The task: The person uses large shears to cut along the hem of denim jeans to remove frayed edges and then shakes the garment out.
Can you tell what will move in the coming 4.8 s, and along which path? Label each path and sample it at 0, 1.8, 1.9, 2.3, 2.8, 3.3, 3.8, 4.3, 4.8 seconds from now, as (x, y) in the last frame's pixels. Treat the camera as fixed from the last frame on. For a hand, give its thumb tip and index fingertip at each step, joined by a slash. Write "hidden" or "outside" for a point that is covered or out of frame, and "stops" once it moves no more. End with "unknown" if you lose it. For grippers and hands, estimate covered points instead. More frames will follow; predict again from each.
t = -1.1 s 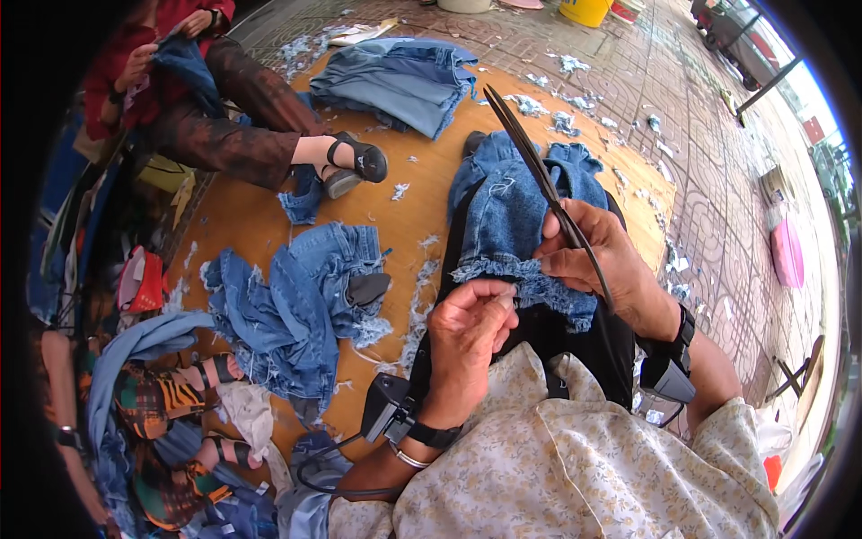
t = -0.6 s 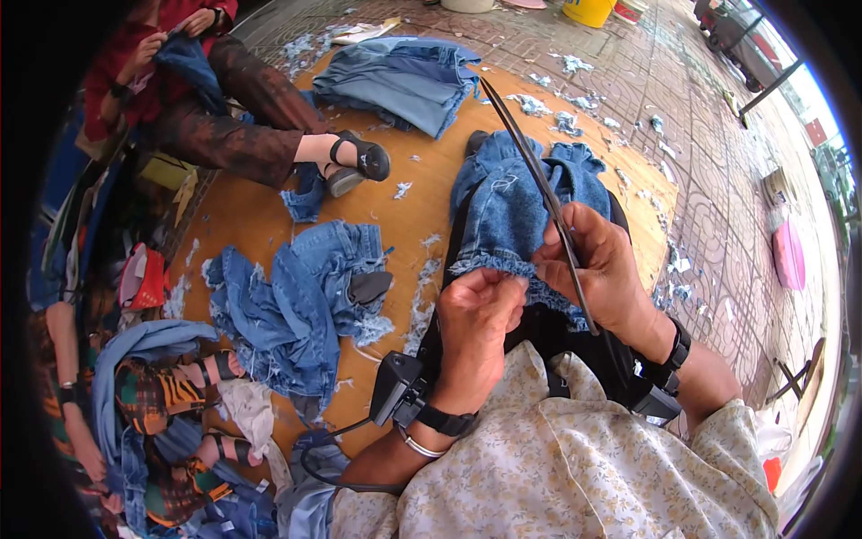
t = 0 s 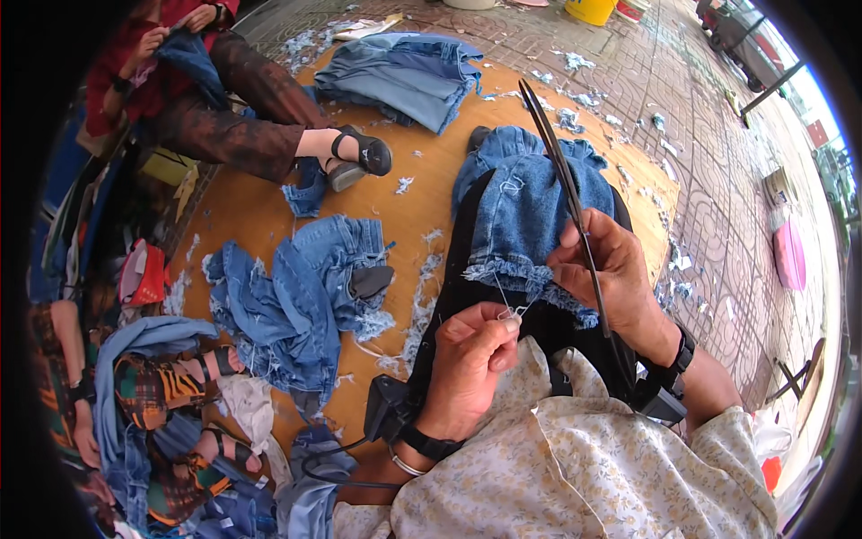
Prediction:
large metal shears: (574, 210) (592, 367) (591, 366) (565, 353) (555, 349) (553, 347) (574, 328) (474, 258) (501, 251)
blue jeans with frayed hems: (525, 216) (526, 235) (527, 233) (518, 236) (516, 233) (520, 230) (521, 225) (515, 207) (512, 212)
left hand: (511, 323)/(508, 326) (456, 295)/(483, 316) (459, 298)/(481, 317) (440, 330)/(457, 345) (440, 338)/(458, 347) (452, 348)/(467, 354) (396, 337)/(393, 336) (442, 322)/(426, 289) (455, 333)/(454, 330)
right hand: (553, 270)/(569, 248) (594, 411)/(617, 390) (594, 409)/(617, 390) (579, 387)/(597, 392) (568, 380)/(585, 388) (562, 374)/(582, 390) (573, 381)/(591, 362) (492, 301)/(502, 274) (499, 301)/(519, 275)

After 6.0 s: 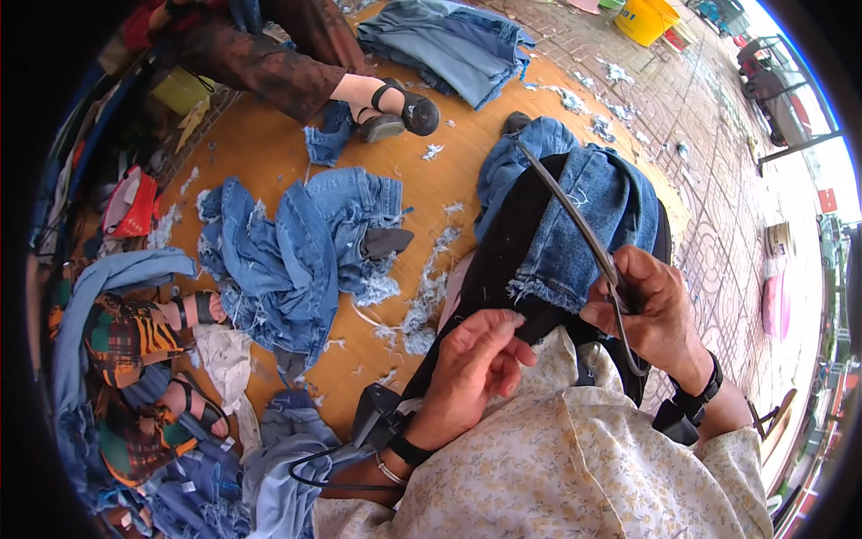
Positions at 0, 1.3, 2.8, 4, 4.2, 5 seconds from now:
large metal shears: (603, 263) (608, 356) (611, 365) (659, 302) (637, 252) (659, 239)
blue jeans with frayed hems: (586, 209) (590, 224) (587, 228) (590, 222) (611, 181) (622, 199)
left hand: (502, 317)/(520, 332) (519, 321)/(527, 330) (499, 303)/(501, 299) (533, 286)/(529, 261) (577, 277)/(576, 251) (596, 276)/(595, 229)
right hand: (587, 311)/(621, 293) (619, 394)/(635, 384) (618, 401)/(635, 391) (621, 375)/(651, 330) (608, 291)/(647, 257) (624, 276)/(642, 265)

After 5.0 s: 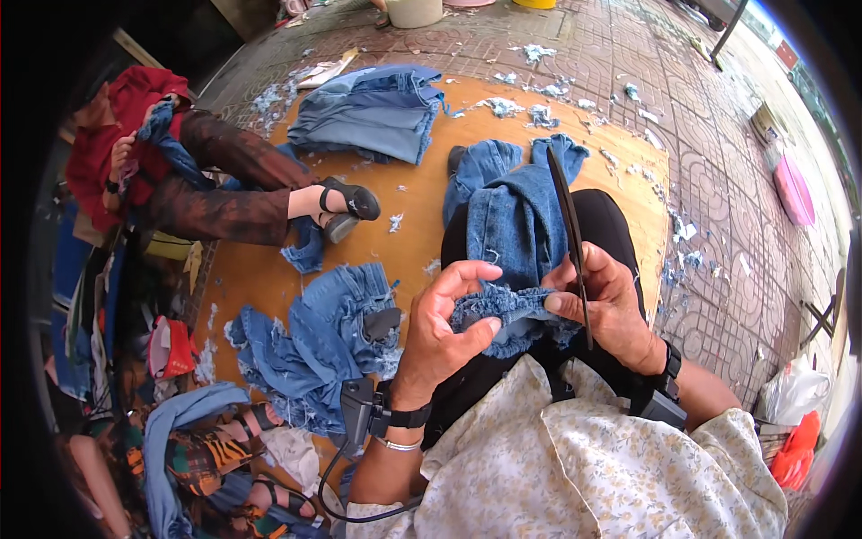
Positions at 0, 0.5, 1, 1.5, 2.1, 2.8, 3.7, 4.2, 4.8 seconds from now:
large metal shears: (574, 247) (560, 294) (571, 267) (558, 295) (638, 232) (730, 242) (662, 341) (673, 324) (660, 330)
blue jeans with frayed hems: (516, 229) (517, 215) (523, 213) (529, 212) (528, 215) (566, 206) (546, 216) (546, 220) (544, 223)
left hand: (503, 323)/(496, 275) (528, 308)/(512, 271) (532, 315)/(528, 277) (534, 317)/(529, 282) (548, 308)/(559, 288) (610, 328)/(657, 281) (617, 283)/(608, 297) (613, 280)/(606, 298) (608, 272)/(606, 291)
right hand: (547, 303)/(564, 282) (562, 296)/(567, 274) (573, 286)/(581, 269) (572, 309)/(578, 280) (635, 301)/(634, 283) (712, 295)/(715, 279) (672, 378)/(683, 346) (684, 368)/(701, 335) (682, 361)/(669, 345)

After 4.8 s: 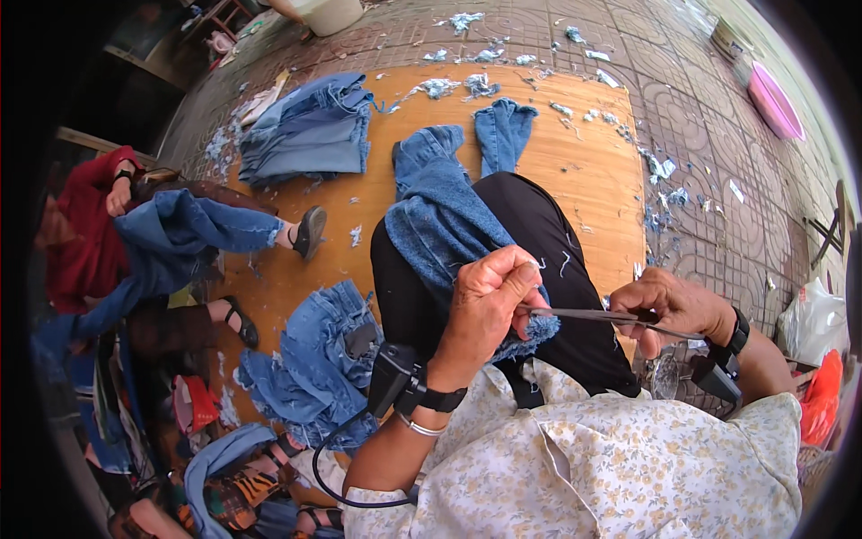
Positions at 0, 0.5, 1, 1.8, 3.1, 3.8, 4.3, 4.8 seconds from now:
large metal shears: (617, 317) (563, 360) (523, 287) (498, 287) (632, 191) (566, 237) (565, 325) (557, 322)
blue jeans with frayed hems: (447, 229) (447, 270) (438, 251) (434, 230) (451, 244) stops
left hand: (535, 264)/(539, 285) (363, 396)/(357, 390) (475, 355)/(470, 344) (483, 351)/(478, 332) (498, 359)/(486, 341) (498, 354)/(494, 340) (492, 348)/(485, 323) (494, 352)/(489, 324)
right hand: (643, 356)/(636, 326) (544, 392)/(558, 335) (518, 342)/(523, 317) (487, 334)/(501, 307) (610, 221)/(620, 203) (534, 318)/(553, 291) (566, 378)/(590, 305) (555, 368)/(594, 308)

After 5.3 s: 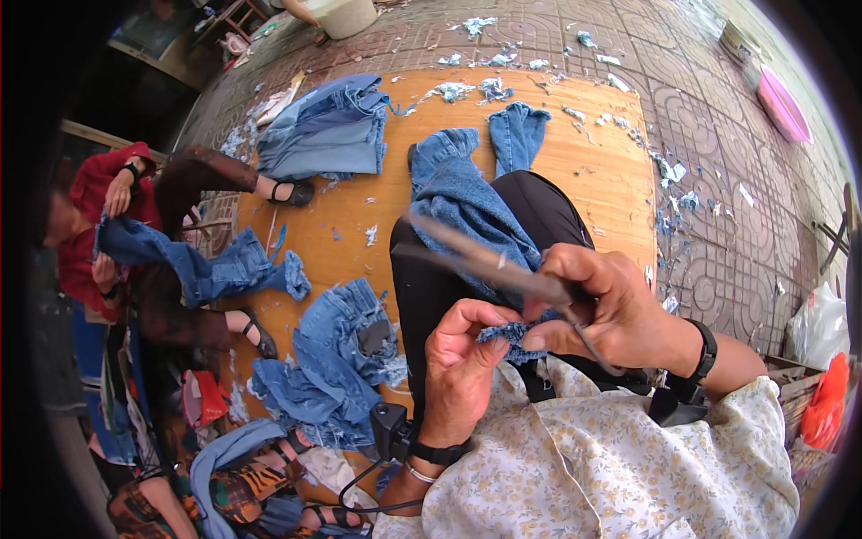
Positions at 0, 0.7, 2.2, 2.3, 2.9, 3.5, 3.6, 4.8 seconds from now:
large metal shears: (543, 287) (538, 325) (572, 300) (572, 301) (586, 252) (549, 236) (561, 195) (483, 251)
blue jeans with frayed hems: (469, 222) (469, 229) (469, 237) (468, 238) (472, 239) (466, 227) (464, 224) (452, 207)
left hand: (508, 338)/(497, 321) (518, 324)/(494, 295) (498, 318)/(483, 293) (497, 319)/(482, 293) (517, 352)/(498, 317) (461, 319)/(469, 287) (454, 314)/(463, 285) (473, 308)/(462, 298)
right hand: (530, 335)/(549, 308) (549, 318)/(550, 300) (571, 328)/(602, 283) (571, 328)/(601, 284) (559, 322)/(582, 296) (541, 285)/(551, 260) (546, 271)/(560, 248) (504, 297)/(500, 271)

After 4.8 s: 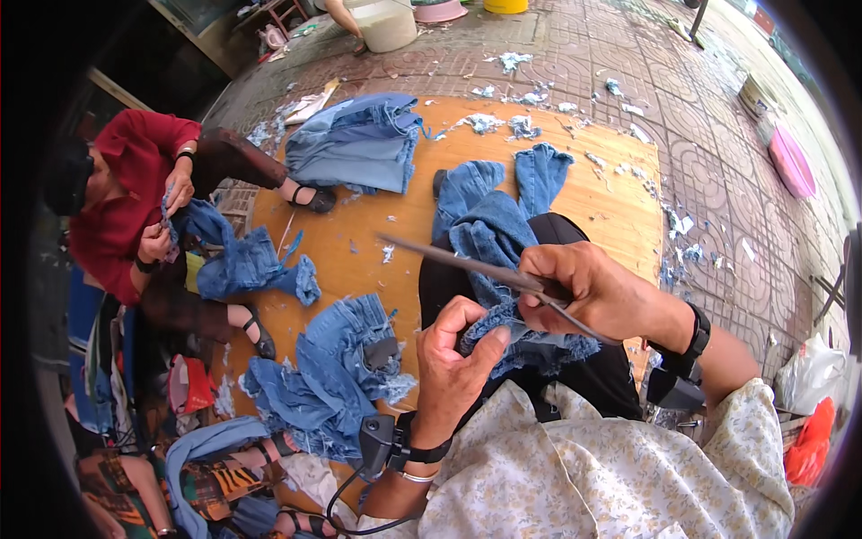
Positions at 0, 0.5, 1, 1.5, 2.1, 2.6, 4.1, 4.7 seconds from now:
large metal shears: (523, 283) (644, 227) (630, 256) (599, 369) (563, 433) (541, 431) (514, 386) (503, 361)
blue jeans with frayed hems: (498, 240) (504, 251) (505, 244) (503, 292) (499, 306) (482, 320) (462, 336) (474, 303)
left hand: (504, 334)/(494, 324) (517, 339)/(539, 310) (586, 372)/(587, 362) (406, 523)/(435, 498) (450, 520)/(466, 501) (393, 537)/(412, 522) (395, 445)/(393, 433) (455, 424)/(431, 403)
right hand: (535, 326)/(536, 302) (633, 310)/(628, 286) (600, 350)/(605, 321) (624, 439)/(609, 399) (595, 475)/(600, 460) (567, 479)/(578, 459) (515, 445)/(537, 394) (532, 370)/(519, 352)

